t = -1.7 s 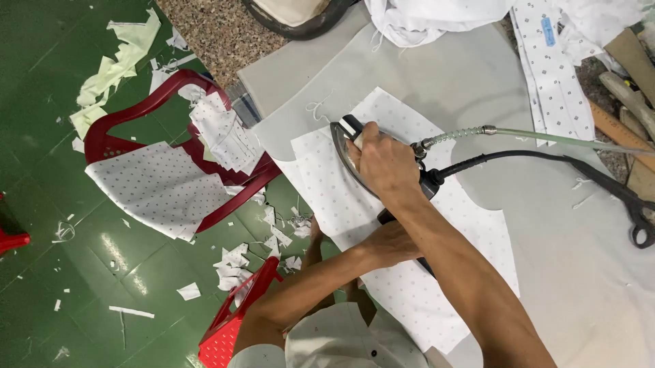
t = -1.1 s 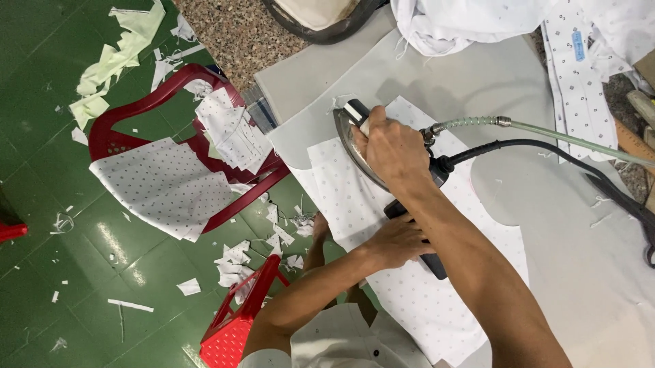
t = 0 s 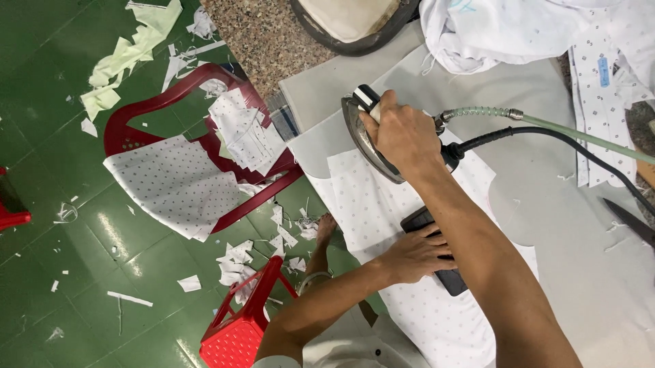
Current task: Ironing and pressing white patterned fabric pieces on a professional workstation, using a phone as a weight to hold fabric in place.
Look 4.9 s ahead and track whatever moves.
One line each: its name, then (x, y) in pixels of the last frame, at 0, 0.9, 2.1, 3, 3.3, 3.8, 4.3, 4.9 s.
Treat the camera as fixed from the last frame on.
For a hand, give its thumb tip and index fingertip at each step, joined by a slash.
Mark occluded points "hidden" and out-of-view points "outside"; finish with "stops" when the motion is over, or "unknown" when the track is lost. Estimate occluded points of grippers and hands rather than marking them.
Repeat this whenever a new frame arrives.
steam iron: (394, 138) (503, 236) (466, 281) (500, 342) (512, 361) outside outside outside
black phone: (434, 251) (380, 161) (369, 143) (369, 143) (369, 143) (369, 143) (369, 143) (421, 194)
left hand: (432, 273)/(464, 265) (371, 182)/(401, 162) (484, 367)/(474, 366) outside outside outside/(427, 367) (403, 214)/(406, 196) (425, 269)/(437, 233)
right hand: (362, 117)/(389, 113) (486, 223)/(514, 214) (442, 261)/(461, 263) (478, 328)/(497, 327) (489, 345)/(508, 346) outside outside outside

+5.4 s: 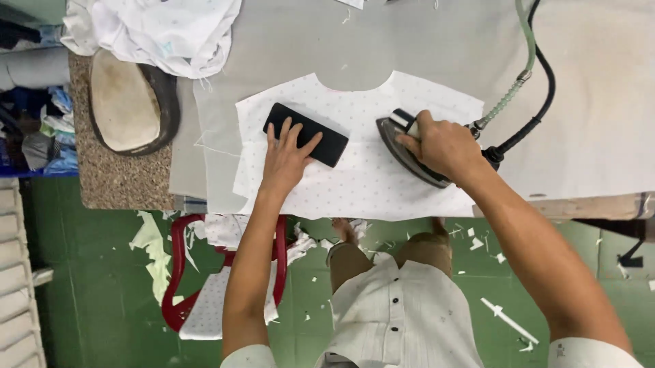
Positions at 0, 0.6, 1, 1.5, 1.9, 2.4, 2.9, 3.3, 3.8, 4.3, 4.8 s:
steam iron: (428, 148) (469, 146) (475, 141) (476, 139) (490, 124) (528, 66) (384, 111) (275, 112) (377, 117) (475, 110) (471, 108)
black phone: (306, 135) (353, 144) (353, 144) (356, 146) (404, 153) (444, 143) (244, 123) (219, 135) (220, 135) (222, 136) (310, 119)
left hand: (312, 157)/(321, 134) (364, 162)/(370, 135) (364, 163)/(369, 136) (363, 163)/(372, 137) (410, 176)/(422, 147) (451, 161)/(464, 135) (260, 125)/(239, 108) (235, 136)/(211, 122) (235, 134)/(214, 121) (239, 138)/(217, 123) (325, 132)/(319, 105)
right hand: (399, 139)/(425, 132) (462, 116)/(488, 126) (469, 109)/(497, 121) (469, 107)/(499, 116) (484, 91)/(514, 100) (519, 24)/(557, 31) (365, 115)/(382, 99) (247, 108)/(265, 101) (356, 100)/(381, 97) (462, 82)/(487, 83) (454, 90)/(478, 85)

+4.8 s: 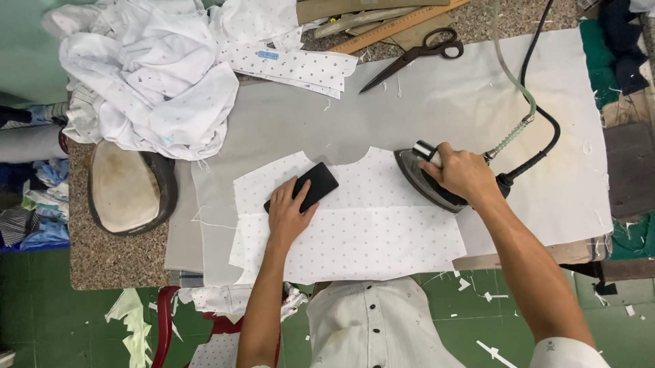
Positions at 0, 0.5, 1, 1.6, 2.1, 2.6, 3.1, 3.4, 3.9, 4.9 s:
steam iron: (440, 179) (405, 156) (474, 152) (492, 147) (495, 149) stops
black phone: (302, 191) (301, 185) (301, 187) (302, 186) (201, 230) (198, 241) stops
left hand: (316, 202)/(309, 179) (317, 195)/(307, 174) (317, 195)/(306, 175) (315, 196)/(307, 175) (217, 229)/(195, 217) (213, 239)/(190, 231) (265, 232)/(251, 220) (333, 211)/(327, 191) (293, 225)/(275, 206) (288, 243)/(265, 228)
right hand: (424, 167)/(443, 160) (388, 150)/(402, 140) (461, 126)/(490, 129) (505, 174)/(522, 140) (383, 255)/(381, 236) (378, 260)/(380, 253) (372, 198)/(372, 184) (367, 211)/(369, 192) (377, 221)/(381, 199) (491, 177)/(527, 143)

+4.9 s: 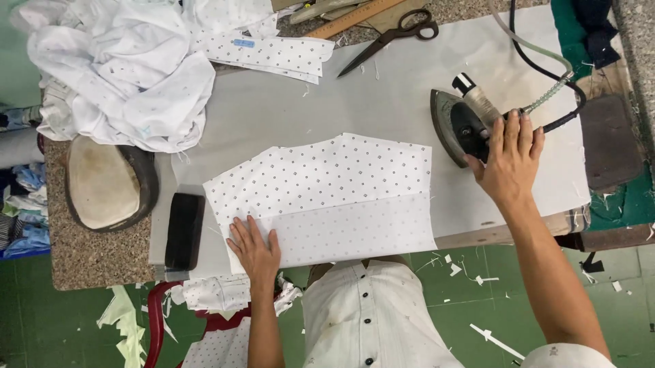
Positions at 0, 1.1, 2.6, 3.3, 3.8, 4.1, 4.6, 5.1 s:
steam iron: (473, 125) (344, 238) (226, 253) (401, 230) (470, 215) (492, 177) (471, 155) (451, 180)
black phone: (184, 231) (184, 231) (190, 295) (276, 233) (290, 234) (324, 232) (357, 227) (319, 221)
left hand: (272, 231)/(248, 217) (260, 256)/(251, 235) (196, 306)/(170, 298) (289, 248)/(287, 226) (301, 248)/(300, 225) (335, 248)/(334, 224) (365, 244)/(366, 219) (322, 238)/(330, 219)
right hand: (467, 154)/(500, 117) (320, 253)/(336, 233) (197, 270)/(211, 254) (388, 232)/(400, 217) (456, 220)/(473, 204) (484, 152)/(511, 153) (460, 193)/(494, 144) (448, 175)/(457, 159)

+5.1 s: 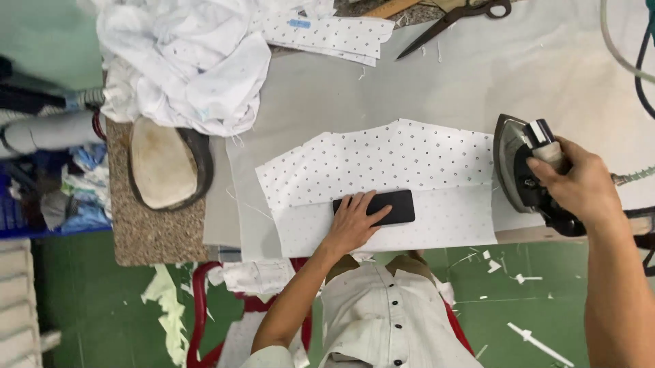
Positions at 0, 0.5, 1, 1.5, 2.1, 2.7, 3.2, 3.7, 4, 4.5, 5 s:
steam iron: (534, 169) (396, 237) (378, 201) (379, 192) (384, 192) (394, 172) (393, 165) (392, 166) (396, 168) (423, 169) (424, 148)
black phone: (375, 209) (363, 151) (339, 141) (317, 206) (322, 205) (312, 153) (314, 156) (339, 192) (329, 170) (329, 161) (357, 171)
left hand: (380, 225)/(389, 206) (369, 171)/(377, 151) (347, 162)/(353, 141) (331, 220)/(329, 201) (333, 218)/(333, 198) (326, 162)/(319, 142) (327, 165)/(316, 142) (347, 207)/(358, 191) (340, 183)/(340, 163) (341, 173)/(337, 150) (371, 186)/(373, 163)
right hand: (534, 163)/(542, 146) (385, 247)/(397, 221) (358, 202)/(374, 182) (373, 186)/(383, 164) (367, 186)/(377, 162) (381, 161)/(400, 161) (377, 152)/(398, 148) (378, 155)/(396, 145) (378, 156)/(398, 150) (413, 152)/(432, 152) (407, 135)/(429, 134)

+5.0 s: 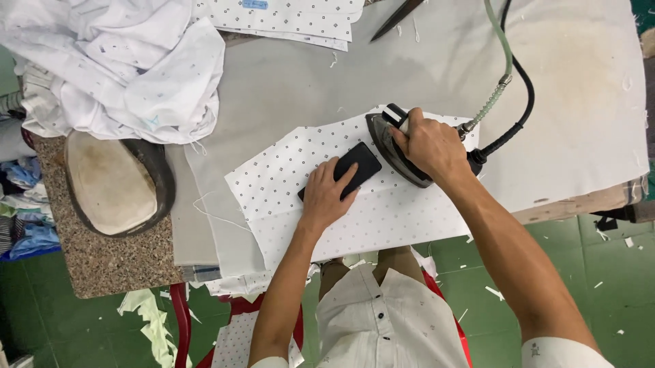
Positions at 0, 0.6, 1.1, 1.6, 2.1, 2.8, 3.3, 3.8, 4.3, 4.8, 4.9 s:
steam iron: (411, 146) (460, 172) (475, 155) (483, 147) (488, 103) (487, 93) (395, 142) (413, 150) (508, 126) (515, 77) (515, 77)
black phone: (340, 175) (335, 168) (335, 168) (407, 189) (460, 172) (361, 160) (268, 173) (269, 175) (269, 175) (429, 184) (406, 178)
left hand: (356, 188)/(356, 165) (351, 180)/(347, 158) (353, 180)/(347, 157) (412, 206)/(421, 178) (464, 184)/(479, 162) (378, 173)/(365, 148) (283, 177)/(261, 163) (284, 178)/(263, 165) (289, 179)/(263, 166) (433, 201)/(444, 178) (417, 196)/(421, 170)
right hand: (393, 135)/(416, 130) (448, 158)/(473, 156) (464, 130)/(490, 132) (474, 122)/(501, 127) (469, 80)/(499, 62) (499, 100)/(514, 75) (372, 141)/(375, 110) (389, 137)/(413, 135) (497, 96)/(524, 98) (531, 59)/(536, 63) (519, 109)/(548, 57)

